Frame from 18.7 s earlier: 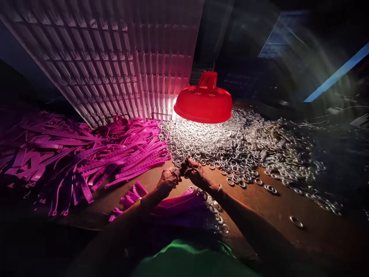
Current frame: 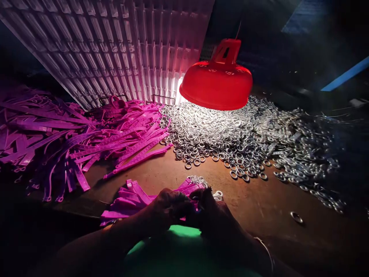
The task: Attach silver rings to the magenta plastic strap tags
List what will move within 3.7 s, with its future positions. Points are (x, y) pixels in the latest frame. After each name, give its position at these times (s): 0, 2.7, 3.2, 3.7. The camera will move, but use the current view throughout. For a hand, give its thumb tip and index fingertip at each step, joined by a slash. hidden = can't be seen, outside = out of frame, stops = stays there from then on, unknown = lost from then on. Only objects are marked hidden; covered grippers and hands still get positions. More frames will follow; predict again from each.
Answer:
bundle of magenta straps with rings: (161, 203) (191, 190) (191, 190) hidden
right hand: (191, 214)/(188, 204) (216, 154)/(231, 142) (216, 135)/(218, 132) (218, 138)/(217, 135)

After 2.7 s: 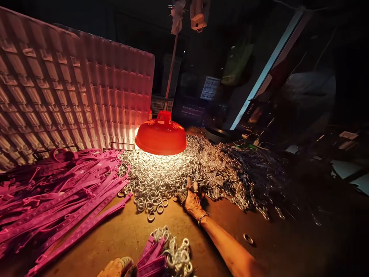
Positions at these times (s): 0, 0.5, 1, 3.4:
bundle of magenta straps with rings: (157, 255) (157, 255) hidden outside
right hand: (178, 193)/(187, 178) (175, 173)/(177, 170) (177, 177)/(176, 174) (167, 186)/(165, 182)

